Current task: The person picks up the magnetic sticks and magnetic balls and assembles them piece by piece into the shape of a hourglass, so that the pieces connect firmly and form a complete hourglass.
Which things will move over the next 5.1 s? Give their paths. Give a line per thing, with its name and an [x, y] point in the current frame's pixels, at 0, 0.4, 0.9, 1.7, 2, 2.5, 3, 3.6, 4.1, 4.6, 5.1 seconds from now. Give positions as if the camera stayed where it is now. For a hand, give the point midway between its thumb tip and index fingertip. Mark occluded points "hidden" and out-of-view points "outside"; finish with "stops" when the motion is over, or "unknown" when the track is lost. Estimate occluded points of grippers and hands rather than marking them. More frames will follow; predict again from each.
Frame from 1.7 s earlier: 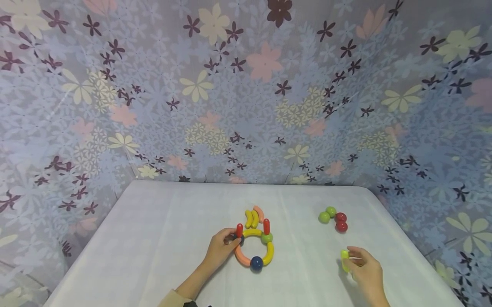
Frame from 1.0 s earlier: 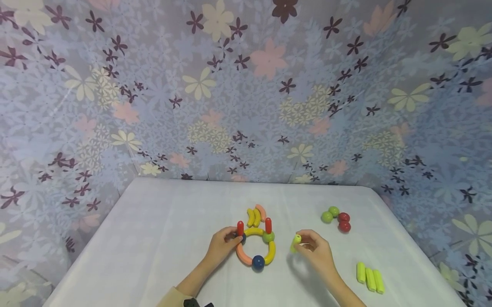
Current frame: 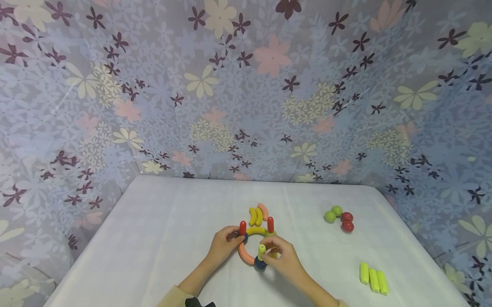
red magnetic ball: [347, 227] [347, 227] [347, 227] [347, 227] [348, 225] [344, 219] [313, 212] [265, 208] [245, 218] stops
right hand: [266, 248] [278, 238] [316, 214] [354, 218] [352, 222] [345, 215] [317, 206] [269, 204] [250, 214] [259, 209] [302, 199]

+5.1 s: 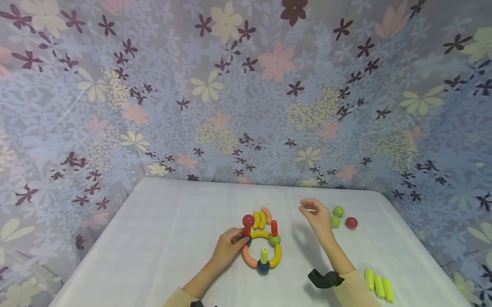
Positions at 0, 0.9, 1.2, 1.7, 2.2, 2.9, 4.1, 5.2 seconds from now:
red magnetic ball: [248, 221] [248, 221] [248, 221] [248, 221] [248, 221] [248, 221] [248, 221] [264, 231]
right hand: [305, 203] [336, 206] [336, 206] [334, 206] [333, 207] [327, 209] [297, 215] [273, 236]

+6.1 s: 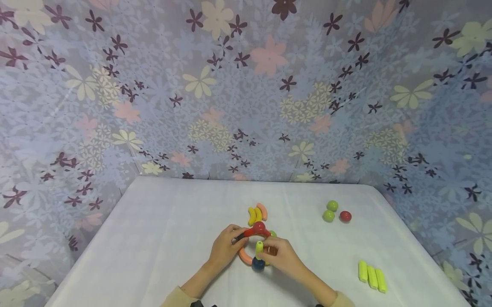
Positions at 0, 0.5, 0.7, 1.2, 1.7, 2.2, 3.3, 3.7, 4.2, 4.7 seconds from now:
lime green magnetic stick: [363, 271] [363, 271] [363, 271] [363, 271] [363, 271] [362, 270] [302, 220] [270, 211] [255, 216] [253, 216]
right hand: [263, 251] [265, 246] [265, 246] [289, 248] [363, 255] [365, 262] [307, 216] [275, 208] [260, 214] [258, 216]

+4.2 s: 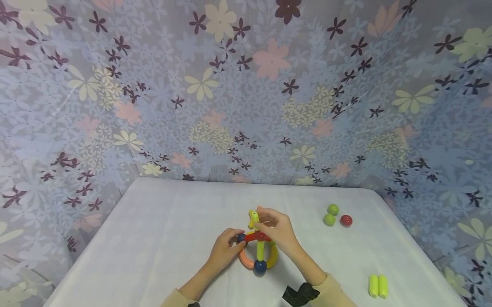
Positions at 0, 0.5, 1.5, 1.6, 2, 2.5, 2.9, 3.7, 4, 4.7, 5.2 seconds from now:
lime green magnetic stick: [374, 286] [374, 286] [374, 286] [374, 286] [374, 286] [374, 286] [369, 279] [342, 249] [307, 229] [266, 221] [266, 223]
right hand: [261, 217] [259, 218] [290, 216] [299, 218] [351, 241] [379, 268] [368, 270] [345, 237] [312, 220] [272, 212] [278, 208]

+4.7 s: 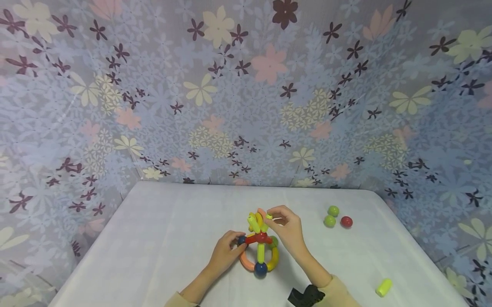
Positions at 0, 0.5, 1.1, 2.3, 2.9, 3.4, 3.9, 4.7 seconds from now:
green magnetic ball: [330, 222] [330, 222] hidden [317, 212] [269, 202] [248, 212] stops
left hand: [253, 238] [253, 238] [254, 240] [253, 239] [253, 239] [252, 240] [252, 238] [255, 210]
right hand: [271, 215] [278, 210] [318, 204] [319, 208] [272, 199] [250, 210] [250, 212] [281, 202]

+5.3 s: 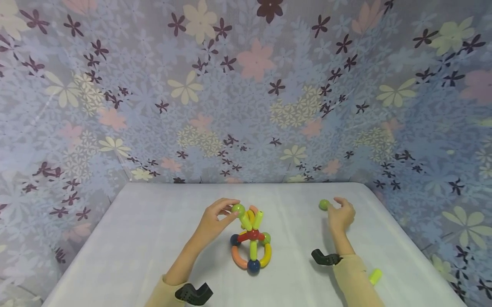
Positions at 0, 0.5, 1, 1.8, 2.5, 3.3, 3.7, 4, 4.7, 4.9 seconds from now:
red magnetic ball: [337, 213] [338, 212] [297, 192] [262, 204] [264, 204] [270, 205] [264, 207] stops
right hand: [337, 200] [339, 207] [301, 189] [265, 202] [271, 197] [268, 201] [261, 202] [262, 200] stops

